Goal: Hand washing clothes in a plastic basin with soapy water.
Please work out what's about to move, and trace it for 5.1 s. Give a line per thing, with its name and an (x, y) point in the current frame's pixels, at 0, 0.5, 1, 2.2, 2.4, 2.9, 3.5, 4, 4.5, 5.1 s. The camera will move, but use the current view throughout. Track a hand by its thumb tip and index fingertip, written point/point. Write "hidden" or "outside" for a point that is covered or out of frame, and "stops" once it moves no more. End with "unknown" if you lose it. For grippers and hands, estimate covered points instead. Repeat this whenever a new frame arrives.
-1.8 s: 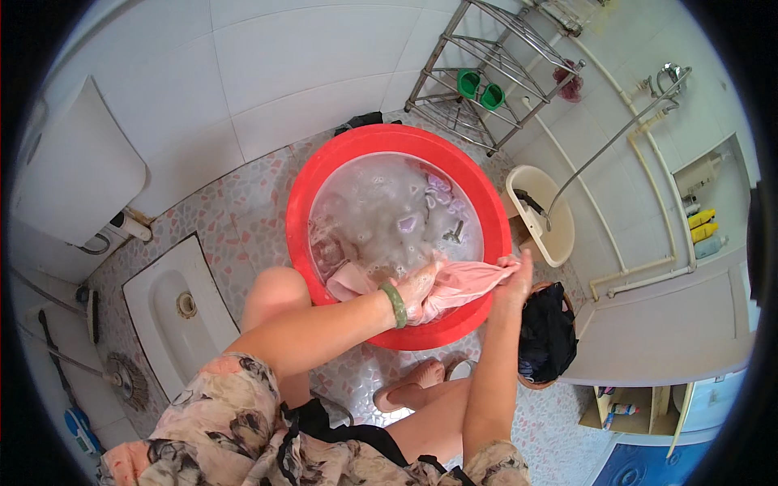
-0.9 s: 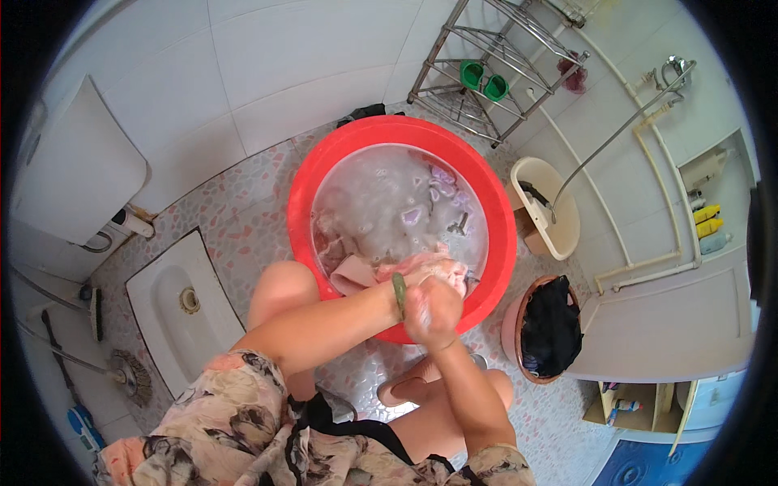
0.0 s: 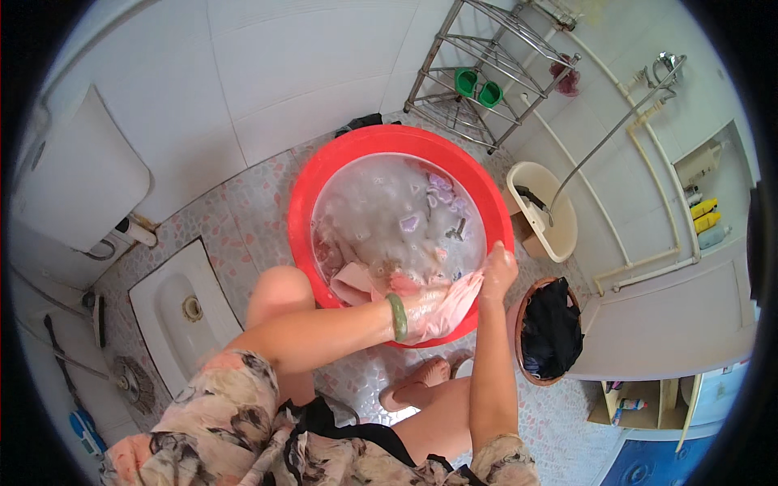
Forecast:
pink garment: (447, 306) (437, 287) (440, 280) (438, 281) (428, 295) (414, 262) (433, 301) (427, 305) (418, 308) (403, 266)
left hand: (461, 296)/(471, 281) (438, 262)/(437, 265) (437, 239)/(444, 250) (421, 242)/(437, 261) (431, 275)/(440, 289) (437, 246)/(449, 258) (452, 258)/(456, 267) (450, 258)/(452, 266) (446, 254)/(447, 265) (438, 253)/(442, 259)
right hand: (490, 241)/(486, 254) (543, 251)/(531, 254) (534, 251)/(522, 255) (505, 259)/(500, 257) (392, 294)/(395, 293) (428, 260)/(431, 267) (468, 254)/(467, 259) (462, 250)/(460, 253) (444, 260)/(444, 258) (437, 265)/(436, 270)

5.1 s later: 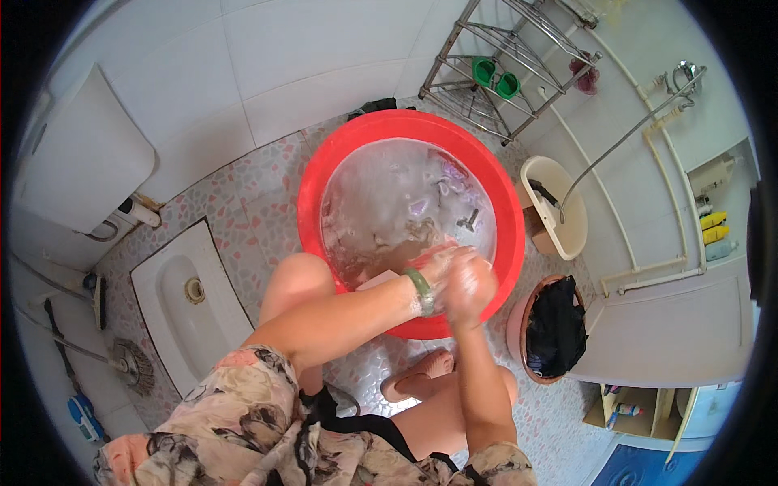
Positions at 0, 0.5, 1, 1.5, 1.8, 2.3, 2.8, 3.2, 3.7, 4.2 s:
pink garment: (429, 261) (451, 296) (476, 280) (468, 283) (451, 289) (468, 280) (447, 280) (452, 285) (451, 285) (470, 284)
left hand: (465, 251)/(469, 258) (471, 260)/(477, 270) (451, 220)/(461, 238) (461, 226)/(467, 245) (479, 257)/(479, 265) (459, 251)/(474, 266) (460, 260)/(463, 268) (460, 252)/(465, 260) (466, 244)/(473, 266) (429, 251)/(435, 247)
right hand: (465, 263)/(463, 268) (493, 252)/(492, 256) (575, 281)/(563, 279) (558, 279)/(546, 277) (477, 288)/(472, 284) (544, 267)/(539, 264) (468, 254)/(469, 257) (479, 250)/(474, 257) (524, 248)/(518, 255) (578, 269)/(568, 274)

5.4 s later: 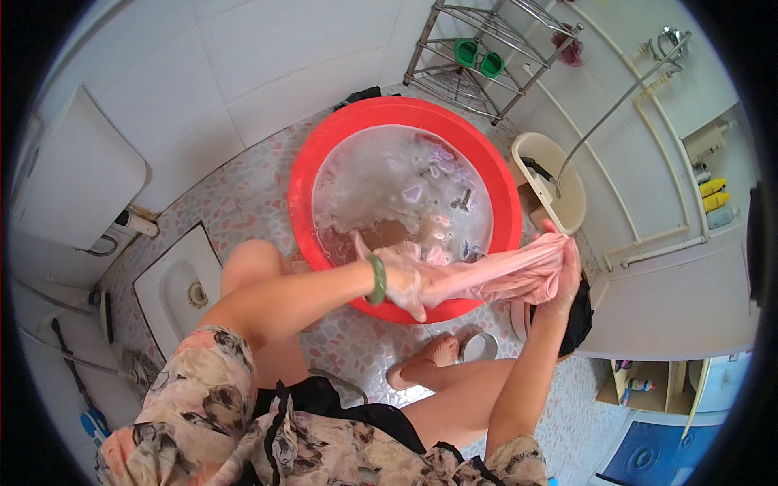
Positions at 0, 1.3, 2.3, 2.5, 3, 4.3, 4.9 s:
pink garment: (486, 275) (419, 258) (433, 233) (396, 249) (394, 238) (380, 244) (369, 262)
left hand: (428, 305)/(429, 287) (438, 270)/(454, 258) (416, 185)/(416, 182) (384, 179)/(372, 167) (384, 152)/(381, 147) (385, 247)/(395, 249) (387, 228)/(390, 236)
right hand: (566, 238)/(548, 232) (388, 286)/(395, 288) (527, 214)/(535, 213) (522, 236)/(531, 230) (449, 291)/(458, 285) (362, 246)/(368, 244) (377, 250)/(380, 244)

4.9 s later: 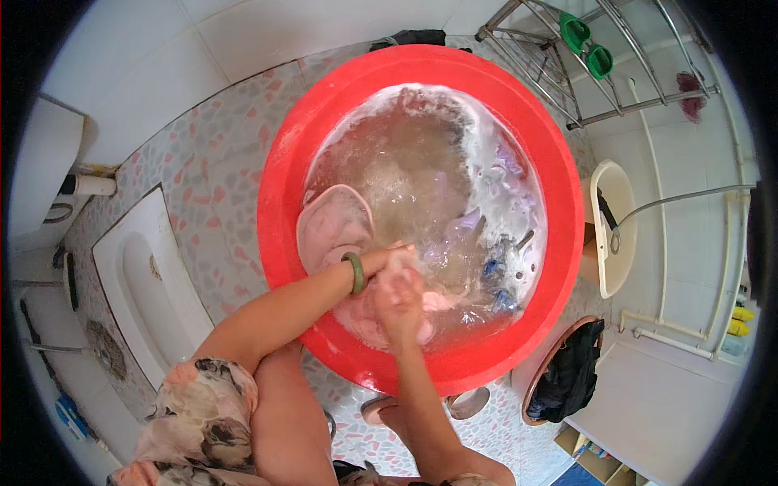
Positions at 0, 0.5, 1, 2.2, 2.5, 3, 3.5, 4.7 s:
pink garment: (371, 292) (380, 298) (398, 280) (403, 284) (406, 276) (409, 280) (407, 288) (376, 292)
left hand: (407, 247)/(408, 252) (398, 258)/(404, 266) (409, 266)/(419, 271) (412, 265)/(418, 274) (405, 258)/(407, 261) (413, 274)/(411, 263) (420, 270)/(420, 276) (398, 230)/(388, 221)
right hand: (386, 283)/(392, 272) (436, 273)/(446, 272) (357, 277)/(369, 270) (447, 271)/(448, 273) (414, 290)/(420, 286) (433, 273)/(441, 275) (366, 289)/(375, 288) (409, 261)/(418, 250)

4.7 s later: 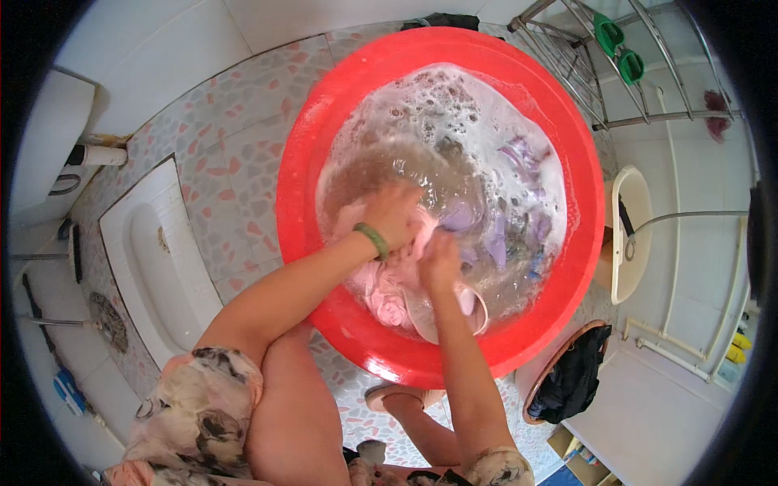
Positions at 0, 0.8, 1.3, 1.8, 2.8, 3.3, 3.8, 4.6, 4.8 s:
pink garment: (395, 277) (407, 295) (396, 293) (425, 291) (404, 278) (429, 266) (420, 275) (421, 207) (400, 225)
left hand: (424, 216)/(414, 206) (437, 248)/(443, 259) (434, 242)/(438, 244) (431, 238)/(420, 240) (420, 229)/(424, 239) (423, 219)/(422, 230) (427, 250)/(420, 256) outside (486, 118)/(458, 104)
right hand: (431, 248)/(440, 238) (431, 234)/(434, 241) (399, 269)/(411, 268) (473, 272)/(477, 278) (417, 269)/(425, 264) (478, 249)/(477, 256) (469, 244)/(470, 249) (409, 315)/(422, 305) (446, 306)/(454, 302)

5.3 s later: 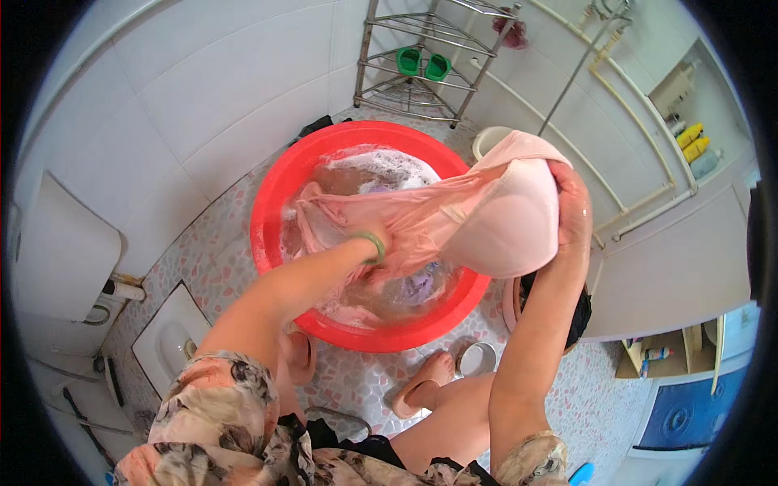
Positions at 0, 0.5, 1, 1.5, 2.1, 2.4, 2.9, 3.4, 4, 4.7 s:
pink garment: (444, 219) (428, 229) (428, 111) (441, 104) (367, 289) (380, 289) (377, 285) (367, 211) (370, 155) (409, 203)
left hand: (393, 246)/(375, 223) (368, 163)/(352, 157) outside outside (304, 283)/(317, 262) (321, 316)/(324, 313) (376, 294)/(377, 296) (390, 112)/(392, 120) outside (313, 56)/(318, 64)
right hand: (547, 164)/(532, 158) (564, 205)/(559, 199) (612, 171)/(614, 165) (697, 86)/(695, 78) (438, 384)/(440, 382) (447, 393)/(453, 390) (433, 408)/(443, 405) (351, 307)/(357, 302) (419, 211)/(411, 211) (537, 219)/(523, 208)

